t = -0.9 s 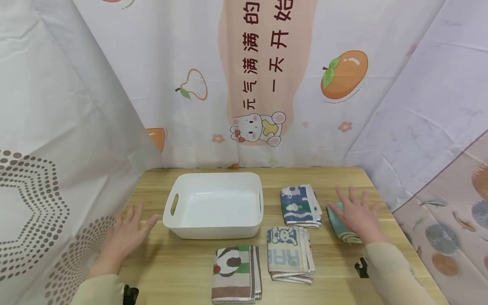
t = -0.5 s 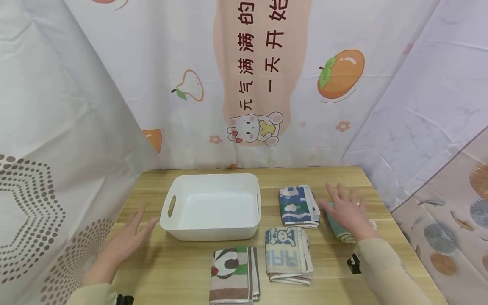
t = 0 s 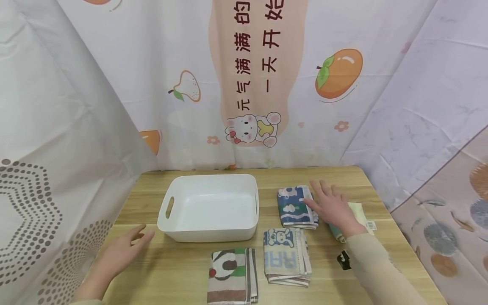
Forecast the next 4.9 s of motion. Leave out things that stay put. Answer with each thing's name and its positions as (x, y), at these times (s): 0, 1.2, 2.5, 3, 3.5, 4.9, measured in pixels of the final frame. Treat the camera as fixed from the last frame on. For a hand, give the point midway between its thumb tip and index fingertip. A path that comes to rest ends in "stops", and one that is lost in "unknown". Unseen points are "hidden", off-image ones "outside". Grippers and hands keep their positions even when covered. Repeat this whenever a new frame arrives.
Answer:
left hand: (143, 231) (191, 259) (213, 266) (213, 265) (214, 264) (219, 261)
right hand: (308, 192) (279, 196) (261, 203) (256, 206) stops

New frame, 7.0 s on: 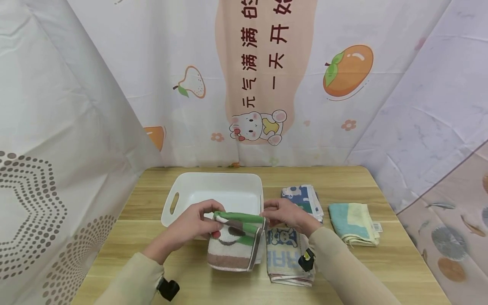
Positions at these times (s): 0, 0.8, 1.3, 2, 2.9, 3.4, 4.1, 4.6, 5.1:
folded green, brown and white towel: (236, 241) (234, 214) (234, 208) (235, 203) (229, 197) (223, 187) (216, 186) (214, 190) (213, 196)
left hand: (222, 224) (217, 198) (218, 194) (219, 187) (212, 181) (206, 174) (202, 177) (201, 183) (201, 190)
right hand: (260, 211) (262, 202) (262, 192) (256, 190) (242, 182) (234, 174) (228, 173) (225, 178) (224, 185)

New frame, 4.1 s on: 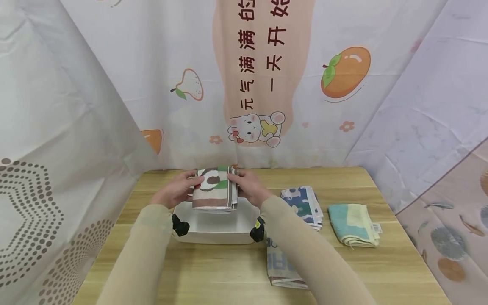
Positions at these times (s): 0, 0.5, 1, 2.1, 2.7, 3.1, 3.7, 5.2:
folded green, brown and white towel: (214, 189) (212, 193) (212, 199) (214, 210) stops
left hand: (201, 180) (199, 185) (200, 192) (199, 210) (198, 204) (194, 195) (179, 177) (164, 200)
right hand: (226, 175) (224, 181) (223, 187) (223, 200) (225, 201) (226, 194) (230, 185) (298, 176)

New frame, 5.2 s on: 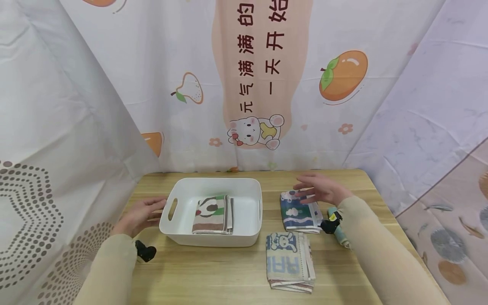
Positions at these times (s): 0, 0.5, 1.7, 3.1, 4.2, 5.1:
left hand: (164, 203) (165, 203) (164, 205) (162, 216) stops
right hand: (298, 179) (305, 183) (319, 193) (314, 212) stops

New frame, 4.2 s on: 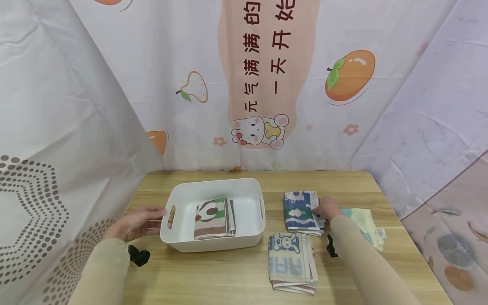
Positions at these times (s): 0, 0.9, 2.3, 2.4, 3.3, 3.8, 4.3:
right hand: (317, 215) (317, 215) (317, 213) (317, 213) (314, 210) (313, 206) (314, 201)

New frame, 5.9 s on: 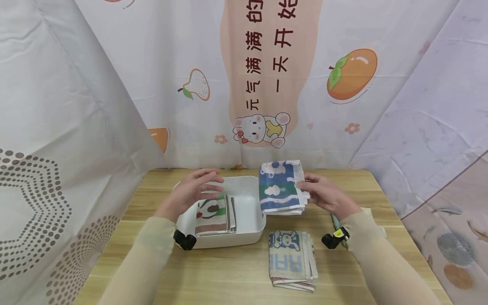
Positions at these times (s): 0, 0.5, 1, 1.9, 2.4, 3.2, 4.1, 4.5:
folded dark blue patterned towel: (282, 187) (272, 188) (264, 187) (254, 191) (248, 193) (238, 191) (219, 191) (216, 195)
left hand: (215, 174) (234, 176) (243, 177) (241, 180) (237, 181) (222, 178) (203, 178) (200, 184)
right hand: (296, 184) (285, 184) (277, 182) (269, 185) (260, 186) (249, 183) (229, 184) (226, 186)

